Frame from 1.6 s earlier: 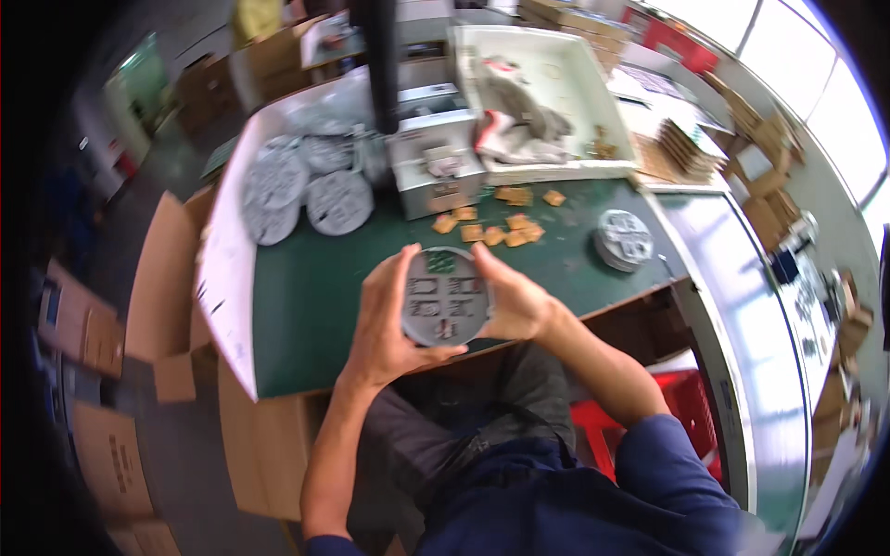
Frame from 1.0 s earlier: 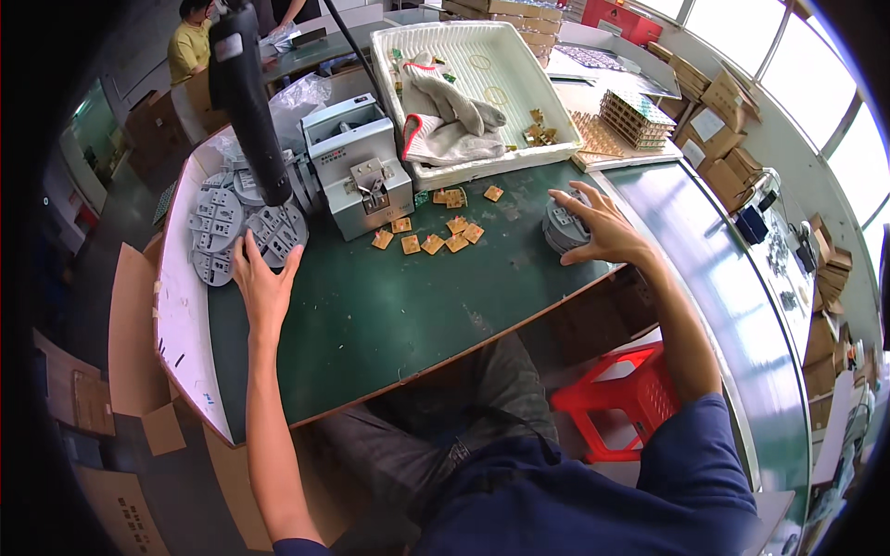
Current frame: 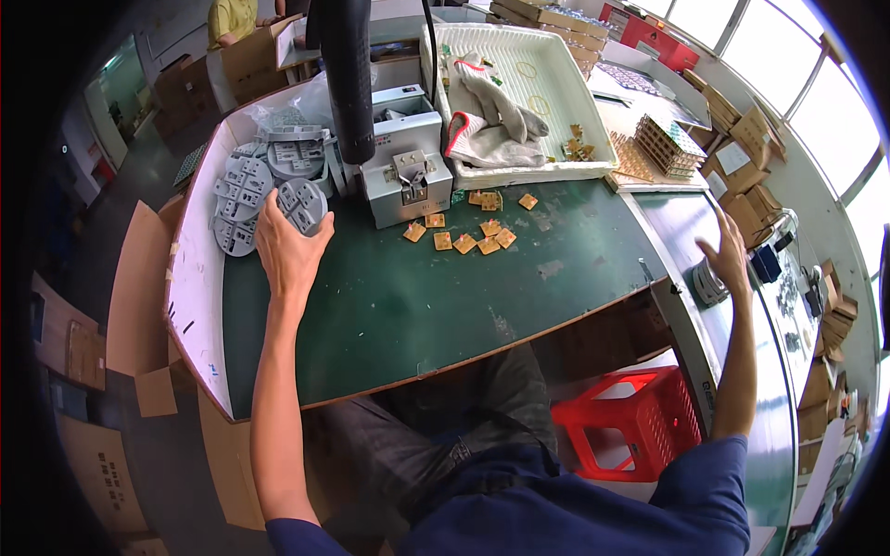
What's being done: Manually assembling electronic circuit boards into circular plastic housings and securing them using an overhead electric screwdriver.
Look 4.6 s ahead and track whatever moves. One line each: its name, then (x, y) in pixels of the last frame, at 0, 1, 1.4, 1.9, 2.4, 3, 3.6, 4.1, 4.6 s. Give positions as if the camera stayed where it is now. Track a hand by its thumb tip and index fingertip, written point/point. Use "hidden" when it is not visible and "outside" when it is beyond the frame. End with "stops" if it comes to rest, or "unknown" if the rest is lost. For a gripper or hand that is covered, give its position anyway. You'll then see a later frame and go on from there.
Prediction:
gray round plastic housing: (712, 279) (667, 401) stops
stack of gray round housings: (705, 284) (656, 404) stops
gray round plastic housing: (299, 207) (405, 299) (421, 308) stops
small green and tan circuit board: (527, 202) (539, 216) (458, 271) (425, 297) (431, 301) (426, 304) (440, 265) (406, 277) (405, 283)
left hand: (324, 215)/(275, 190) (365, 276)/(380, 279) (430, 286)/(426, 267) (412, 294)/(418, 294) (414, 308)/(411, 296) (412, 317)/(408, 306) (434, 329)/(376, 275) (457, 331)/(386, 271) (453, 329)/(397, 281)
right hand: (693, 242)/(708, 207) (537, 223)/(534, 203) (463, 280)/(454, 254) (442, 302)/(423, 275) (443, 307)/(428, 283) (434, 317)/(419, 291) (448, 281)/(437, 258) (422, 283)/(411, 263) (440, 296)/(418, 270)

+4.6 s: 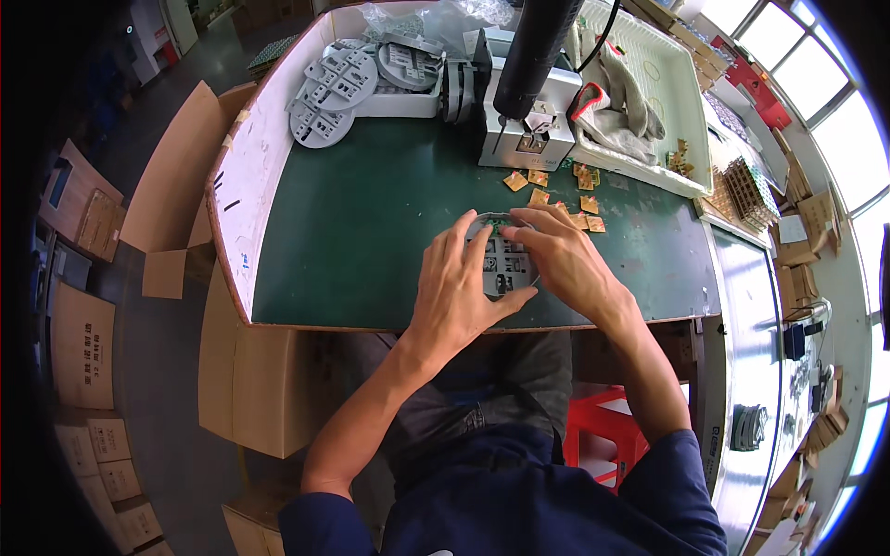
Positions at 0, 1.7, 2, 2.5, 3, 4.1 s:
gray round plastic housing: (502, 256) (498, 257) (503, 257) (504, 257) (505, 254) (644, 233)
black electric screwdriver: (534, 49) (602, 84) (585, 102) (572, 101) (561, 95) (489, 15)
left hand: (525, 291)/(486, 223) (523, 293)/(480, 226) (529, 294)/(485, 225) (531, 292)/(486, 225) (532, 291)/(490, 223) (437, 161)/(365, 95)
right hand: (523, 253)/(510, 219) (538, 95)/(551, 54) (520, 124)/(538, 74) (501, 135)/(512, 102) (502, 129)/(514, 97) (622, 261)/(645, 195)

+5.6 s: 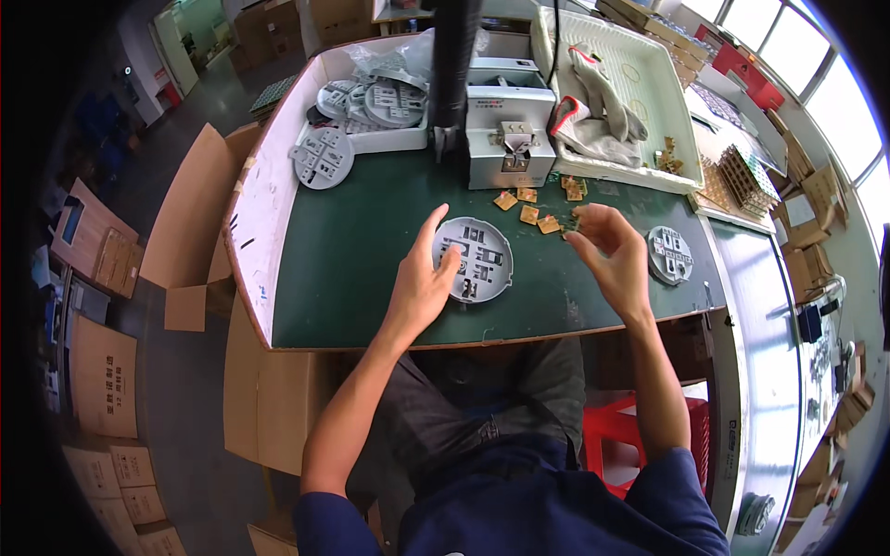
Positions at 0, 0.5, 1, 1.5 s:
gray round plastic housing: (473, 260) (485, 275) stops
small green and tan circuit board: (572, 227) (518, 248) (518, 269) (528, 275)
left hand: (458, 247)/(449, 218) (500, 268)/(499, 243) (498, 283)/(499, 267) (510, 287)/(508, 268)
right hand: (573, 237)/(578, 215) (524, 266)/(516, 235) (520, 283)/(509, 255) (534, 288)/(517, 260)

